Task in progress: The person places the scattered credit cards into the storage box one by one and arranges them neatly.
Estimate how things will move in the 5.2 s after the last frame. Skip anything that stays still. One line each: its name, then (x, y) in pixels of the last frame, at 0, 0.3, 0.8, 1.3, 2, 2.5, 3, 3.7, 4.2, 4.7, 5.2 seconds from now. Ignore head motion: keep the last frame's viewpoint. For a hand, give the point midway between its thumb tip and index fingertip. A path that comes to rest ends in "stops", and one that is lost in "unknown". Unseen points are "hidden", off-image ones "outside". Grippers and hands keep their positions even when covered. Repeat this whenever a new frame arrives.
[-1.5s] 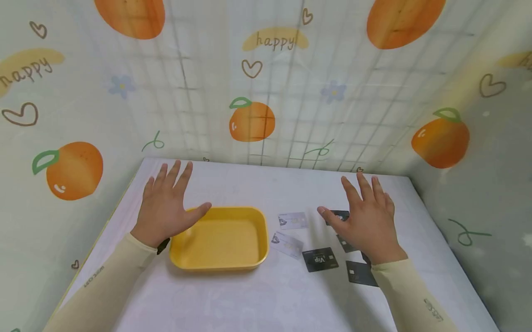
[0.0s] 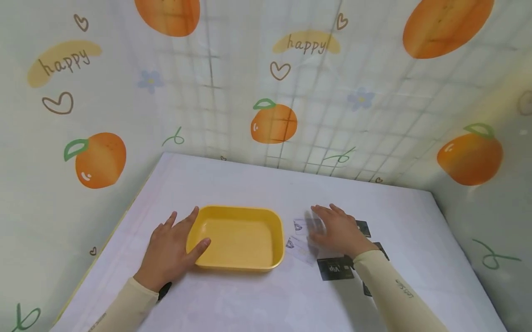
pale lilac card: (307, 227) (307, 227) (307, 227) (307, 226) (310, 225) (309, 225) (309, 224) (266, 213) (230, 220) (216, 226) (214, 227)
right hand: (326, 219) (326, 221) (328, 223) (327, 223) (327, 225) (328, 226) (328, 221) (285, 209) (249, 215) (235, 224) (236, 224)

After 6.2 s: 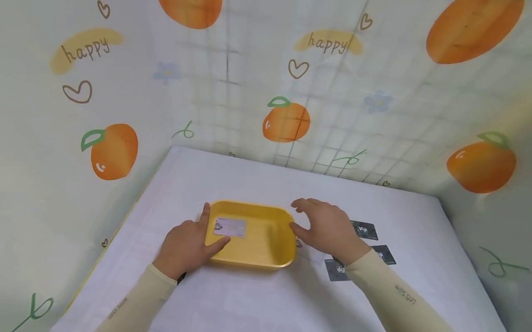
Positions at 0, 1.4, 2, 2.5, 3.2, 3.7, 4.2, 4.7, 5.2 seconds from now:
pale lilac card: (308, 249) (310, 248) (310, 248) (311, 249) (315, 251) (315, 249) (321, 230) (286, 220) (238, 232)
right hand: (306, 215) (332, 250) (331, 252) (330, 252) (332, 250) (332, 247) (337, 233) (303, 221) (258, 230)

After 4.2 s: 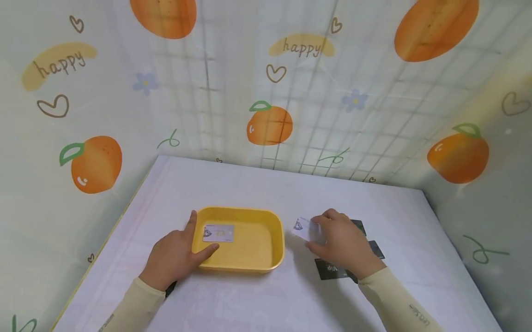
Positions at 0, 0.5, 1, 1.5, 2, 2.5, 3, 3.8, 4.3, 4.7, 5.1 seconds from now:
pale lilac card: (308, 230) (273, 221) (227, 237) (214, 245) (212, 247) (213, 248) (217, 253) stops
black VIP card: (331, 268) (331, 268) (331, 268) (331, 268) (331, 268) (331, 268) (331, 268) (331, 268) (339, 270) stops
right hand: (324, 231) (289, 221) (245, 233) (230, 236) (229, 240) (233, 240) (272, 226) (352, 262) (352, 265) (354, 266) (356, 270)

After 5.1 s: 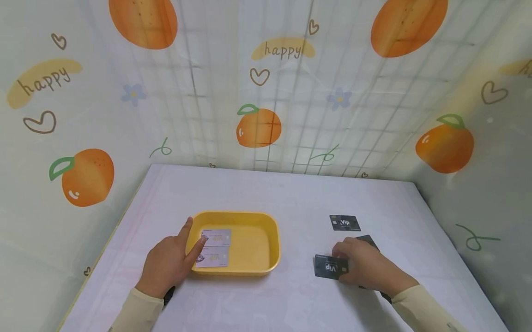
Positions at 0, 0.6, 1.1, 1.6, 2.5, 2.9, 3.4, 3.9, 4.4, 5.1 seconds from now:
black VIP card: (331, 267) (330, 269) (316, 239) (271, 226) (248, 234) stops
right hand: (350, 266) (348, 265) (335, 238) (291, 224) (267, 230) (267, 230) (270, 229) (321, 229) (384, 265) (390, 278)

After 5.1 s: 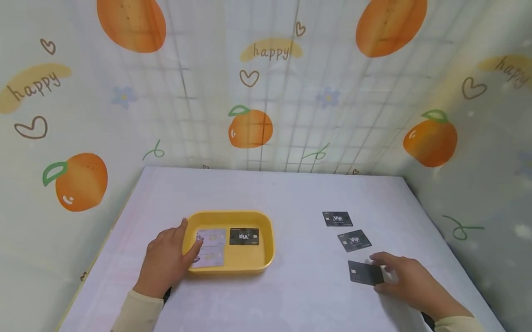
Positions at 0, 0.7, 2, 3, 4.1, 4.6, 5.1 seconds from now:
yellow plastic tray: (228, 243) (228, 243) (228, 243) (228, 243) (228, 243) (230, 243) (254, 248)
plain black chip card: (366, 273) (367, 273) (351, 259) (247, 238) (239, 251) (274, 257) (274, 257)
left hand: (213, 228) (213, 228) (212, 226) (211, 224) (212, 224) (215, 226) (236, 228)
right hand: (382, 270) (385, 274) (370, 259) (271, 232) (264, 239) (323, 226) (369, 235)

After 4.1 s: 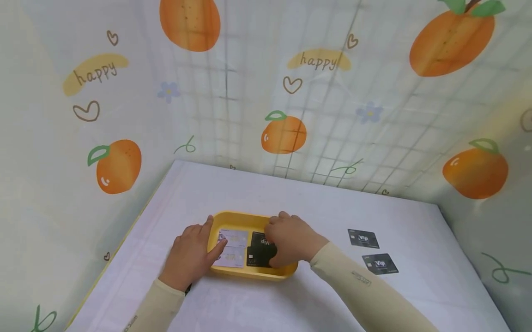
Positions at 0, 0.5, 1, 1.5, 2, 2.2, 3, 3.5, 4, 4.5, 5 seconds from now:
yellow plastic tray: (253, 246) (254, 248) (278, 257) (289, 255) stops
plain black chip card: (261, 257) (296, 269) stops
black VIP card: (380, 264) (380, 264) (380, 263) (380, 265) (380, 264) (382, 265) (385, 267) (372, 244) (304, 240) (267, 246) (260, 247)
left hand: (239, 226) (241, 229) (262, 234) (273, 235) stops
right hand: (289, 249) (353, 243) (399, 259) (399, 264) (400, 265) (401, 265) (405, 268) (391, 252) (330, 244) (291, 246) (285, 247)

